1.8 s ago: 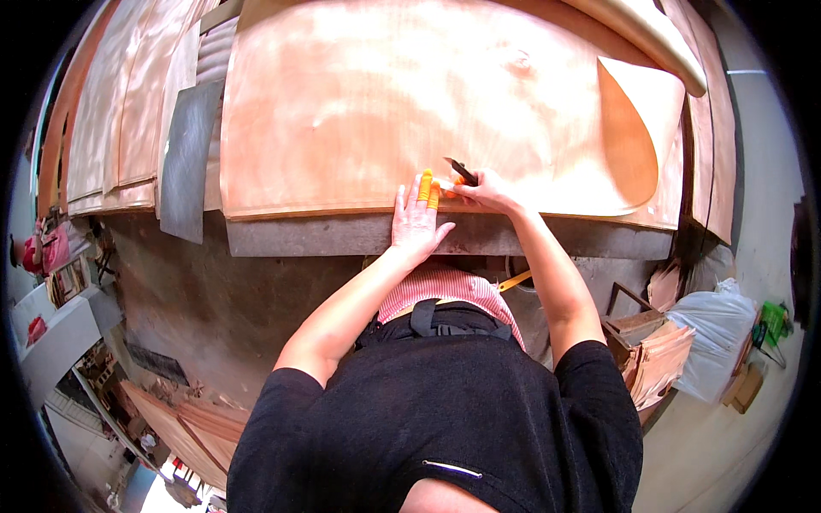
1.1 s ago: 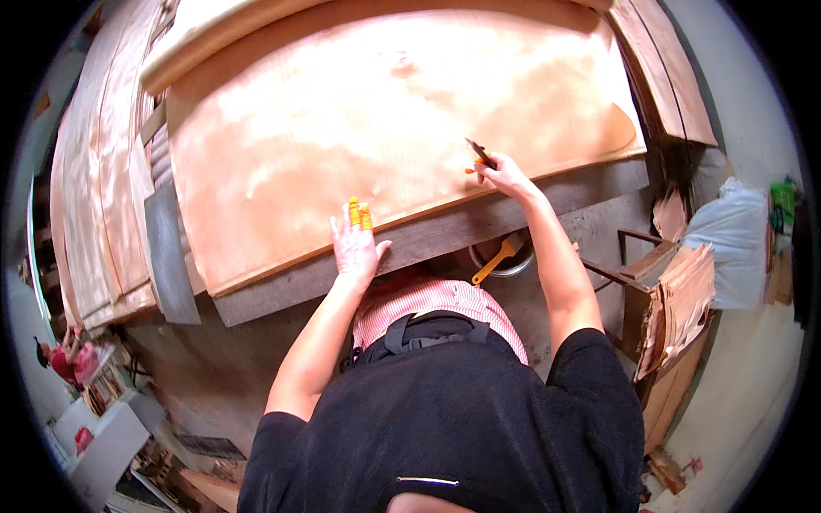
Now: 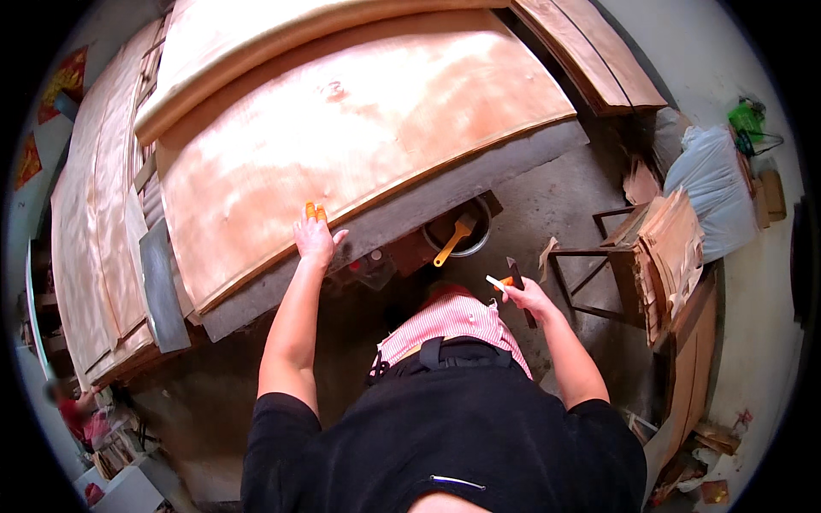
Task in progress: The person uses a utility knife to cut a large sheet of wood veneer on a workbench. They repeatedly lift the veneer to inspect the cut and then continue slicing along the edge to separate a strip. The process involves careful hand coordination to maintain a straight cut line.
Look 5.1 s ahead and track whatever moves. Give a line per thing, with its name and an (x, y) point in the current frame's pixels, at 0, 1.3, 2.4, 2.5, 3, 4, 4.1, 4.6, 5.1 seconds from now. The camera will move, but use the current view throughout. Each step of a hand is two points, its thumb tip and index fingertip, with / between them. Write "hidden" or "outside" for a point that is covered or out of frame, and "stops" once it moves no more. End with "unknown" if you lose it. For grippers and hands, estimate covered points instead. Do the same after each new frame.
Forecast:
black utility knife: (521, 291) (413, 150) (498, 163) (521, 182) (552, 211) (589, 132) (578, 122) (515, 86) (383, 108)
white tape strip: (495, 282) (408, 151) (481, 150) (505, 170) (541, 203) (582, 121) (572, 111) (508, 86) (388, 115)
left hand: (342, 233)/(319, 207) (435, 185)/(404, 166) (426, 176)/(404, 161) (406, 174)/(383, 165) (457, 287)/(438, 279) (500, 145)/(467, 135) (502, 144)/(470, 135) (403, 135)/(376, 137) (409, 132)/(382, 131)
right hand: (506, 287)/(502, 287) (410, 164)/(414, 165) (485, 161)/(482, 166) (508, 178)/(504, 183) (541, 208)/(536, 211) (580, 129)/(576, 132) (569, 120)/(566, 123) (505, 92)/(503, 99) (391, 117)/(388, 117)

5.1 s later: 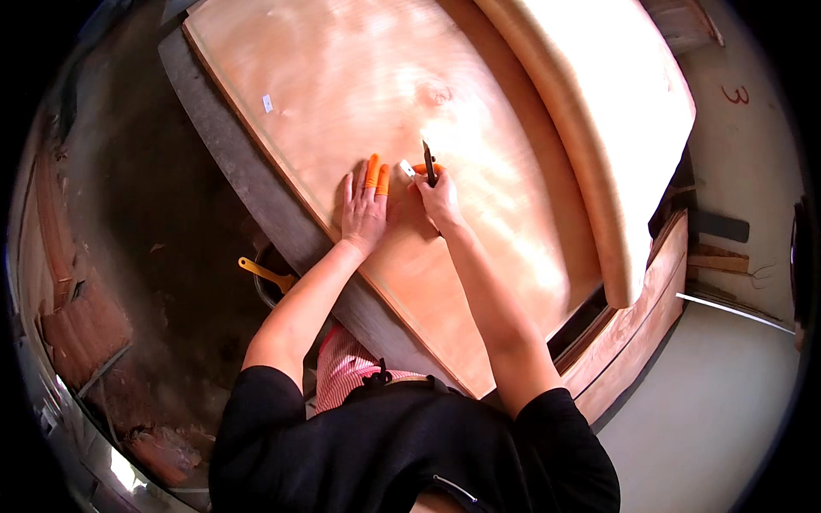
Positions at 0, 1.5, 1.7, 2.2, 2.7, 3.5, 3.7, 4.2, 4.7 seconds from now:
black utility knife: (428, 164) (506, 362) (507, 367) (504, 368) (505, 377) (588, 338) (581, 352) (560, 379) (515, 379)
large wood veneer sheet: (603, 109) (603, 109) (603, 109) (603, 109) (602, 140) (590, 157) (588, 156) (559, 157) (506, 152)
left hand: (397, 202)/(388, 167) (349, 213)/(326, 178) (347, 223)/(324, 190) (537, 209)/(549, 179) (590, 262)/(612, 237) (523, 339)/(546, 318) (506, 359)/(528, 341) (545, 387)/(567, 373) (567, 378)/(590, 354)
right hand: (417, 176)/(418, 172) (508, 346)/(503, 345) (509, 351)/(505, 348) (510, 353)/(504, 352) (512, 364)/(508, 359) (600, 331)/(601, 321) (592, 346)/(596, 336) (568, 373)/(572, 363) (522, 371)/(520, 363)

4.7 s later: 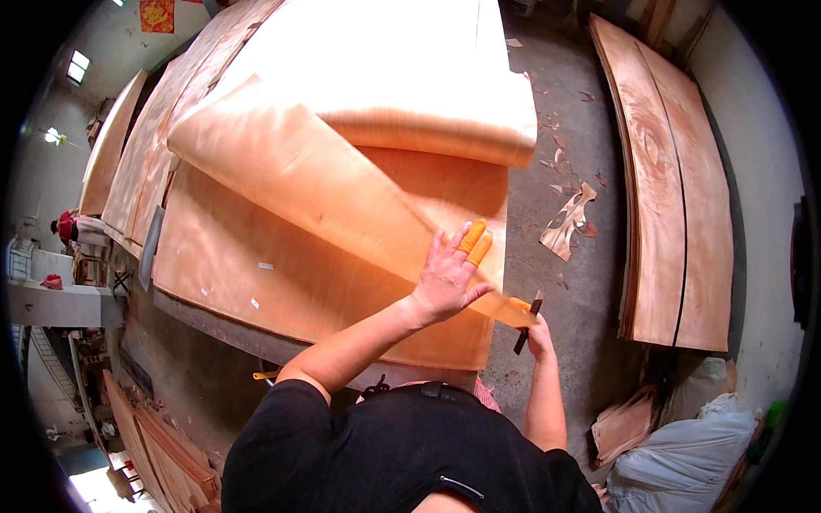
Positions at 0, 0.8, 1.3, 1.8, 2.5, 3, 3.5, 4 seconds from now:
black utility knife: (527, 323) (592, 20) hidden hidden (601, 219) (532, 301) (562, 363) (465, 344)
large wood veneer sheet: (327, 186) (343, 233) (319, 245) (310, 267) (326, 246) stops
white tape strip: (477, 29) (477, 29) (477, 29) (477, 29) (522, 209) (467, 292) (526, 400) (474, 378)
left hand: (489, 288)/(485, 242) (432, 367)/(421, 353) (429, 359)/(419, 346) (428, 362)/(415, 353) (446, 259)/(444, 225) (463, 165)/(518, 168) (434, 355)/(418, 330) (444, 372)/(428, 347)
right hand: (525, 311)/(519, 305) outside unknown

